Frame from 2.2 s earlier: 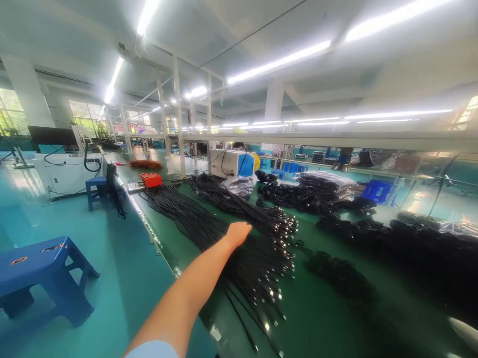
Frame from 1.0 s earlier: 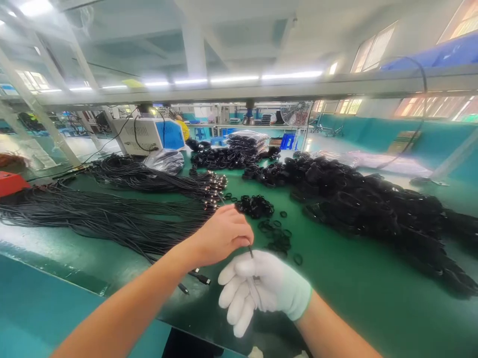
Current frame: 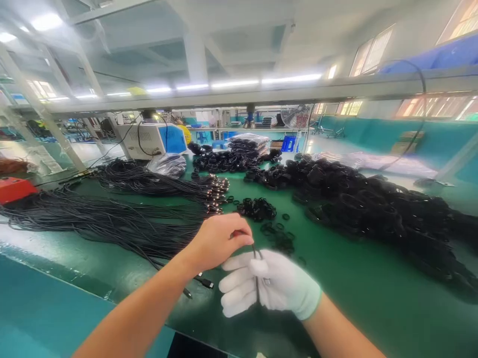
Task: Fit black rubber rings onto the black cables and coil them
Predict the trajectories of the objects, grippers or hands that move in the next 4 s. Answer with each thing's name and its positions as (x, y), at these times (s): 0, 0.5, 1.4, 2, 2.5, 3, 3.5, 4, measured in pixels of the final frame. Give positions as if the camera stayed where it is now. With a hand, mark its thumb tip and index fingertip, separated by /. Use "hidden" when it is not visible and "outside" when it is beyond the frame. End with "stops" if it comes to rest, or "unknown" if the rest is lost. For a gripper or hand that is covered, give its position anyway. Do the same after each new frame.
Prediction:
black cable: (256, 266) (276, 255) (269, 263) (250, 295) (257, 264) (238, 307) (253, 263) (239, 300)
left hand: (251, 236)/(250, 241) (222, 240)/(221, 246) (229, 249)/(233, 256) (246, 262)/(244, 262) (239, 279)/(236, 286) (229, 271)/(232, 276) (232, 281)/(232, 292) (237, 273)/(230, 272)
right hand: (257, 263)/(232, 267) (284, 220)/(275, 219) (277, 247)/(257, 243) (252, 289)/(231, 286) (253, 245)/(243, 238) (232, 295)/(226, 289) (253, 240)/(244, 231) (233, 289)/(218, 292)

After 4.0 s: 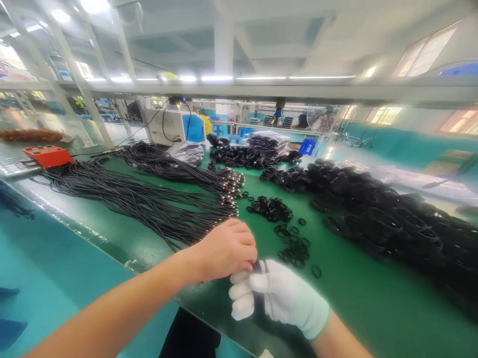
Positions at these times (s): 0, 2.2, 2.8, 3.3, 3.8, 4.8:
black cable: (258, 293) (220, 350) (252, 286) (277, 271) (284, 271) (277, 254)
left hand: (256, 267)/(249, 264) (199, 353)/(218, 331) (236, 268)/(252, 269) (273, 276)/(281, 269) (268, 249)/(291, 260) (268, 245)/(271, 241)
right hand: (255, 282)/(236, 282) outside (237, 325)/(229, 328) (262, 233)/(273, 247) (280, 282)/(263, 246) (266, 261)/(260, 254)

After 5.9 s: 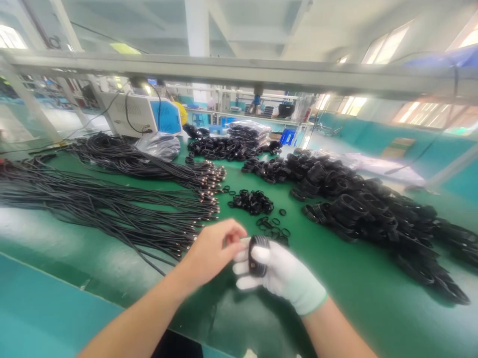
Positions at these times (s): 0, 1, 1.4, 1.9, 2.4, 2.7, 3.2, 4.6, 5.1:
black cable: (258, 256) (303, 229) (295, 227) (291, 250) (268, 246) (255, 254) (274, 255) (251, 243) (246, 246)
black rubber ring: hidden (259, 222) (265, 225) (265, 250) (249, 260) (250, 263) (252, 266) hidden hidden
left hand: (247, 251)/(250, 245) (256, 222)/(257, 223) (264, 221)/(261, 227) (257, 234)/(254, 243) (245, 262)/(257, 239) (258, 281)/(261, 250) (244, 259)/(245, 270) (251, 246)/(245, 249) (235, 239)/(252, 235)
right hand: (253, 252)/(242, 247) (296, 219)/(292, 215) (277, 222)/(283, 215) (290, 259)/(270, 239) (258, 259)/(255, 226) (238, 260)/(239, 230) (268, 279)/(255, 242) (251, 252)/(241, 236) (242, 266)/(236, 245)

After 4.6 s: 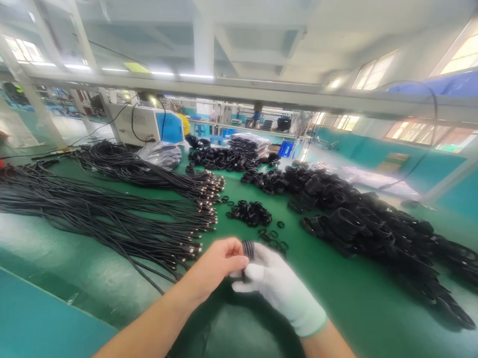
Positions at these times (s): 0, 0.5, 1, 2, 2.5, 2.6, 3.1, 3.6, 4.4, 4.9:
black cable: (247, 257) (243, 260) (267, 250) hidden hidden hidden hidden hidden hidden hidden
black cable: hidden hidden hidden hidden hidden (170, 197) (190, 196) (249, 278) (273, 294) (257, 289)
left hand: (247, 260)/(242, 263) (232, 252)/(249, 248) (233, 226)/(233, 224) (174, 223)/(174, 224) (171, 205)/(170, 200) (171, 201)/(169, 196) (165, 183)/(175, 182) (244, 260)/(244, 271) (241, 323)/(232, 338) (250, 247)/(248, 253)
right hand: (247, 266)/(238, 249) (238, 280)/(232, 258) (274, 246)/(249, 241) unknown

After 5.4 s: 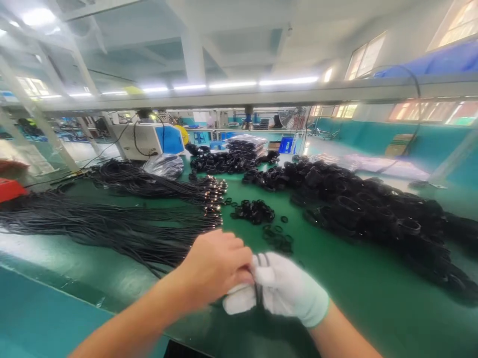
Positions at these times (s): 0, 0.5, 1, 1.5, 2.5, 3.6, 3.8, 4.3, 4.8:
black cable: (258, 283) (269, 273) (252, 297) (268, 261) (253, 271) (242, 300) (244, 307) (238, 291) (237, 298)
left hand: (254, 278)/(243, 277) (231, 252)/(231, 263) (246, 273)/(240, 270) (236, 262)/(235, 271) (222, 248)/(225, 253) (240, 273)/(234, 277) (236, 276)/(233, 281) (229, 270)/(235, 273) (229, 293)/(237, 290)
right hand: (255, 273)/(238, 272) (279, 254)/(254, 241) (248, 282)/(231, 283) (271, 238)/(257, 234) (255, 248)/(242, 238) (232, 288)/(221, 290) (236, 288)/(225, 298) (232, 292)/(221, 299) (231, 329)/(230, 355)

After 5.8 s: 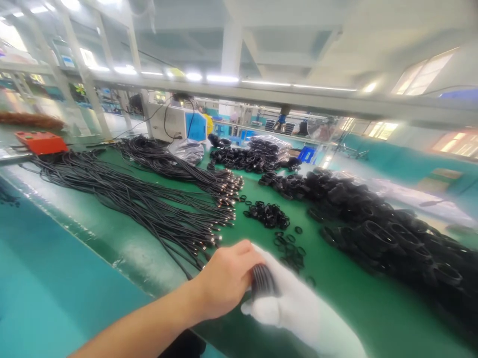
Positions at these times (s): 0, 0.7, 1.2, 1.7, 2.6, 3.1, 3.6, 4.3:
black cable: (262, 282) (260, 282) (257, 275) (259, 272) (255, 274) (262, 282) (275, 271) (285, 257)
left hand: (250, 270)/(267, 275) (250, 260)/(258, 262) (247, 264)/(253, 260) (245, 269)/(256, 261) (243, 265)/(246, 270) (257, 252)/(260, 253) (278, 246)/(276, 249) (256, 253)/(258, 260)

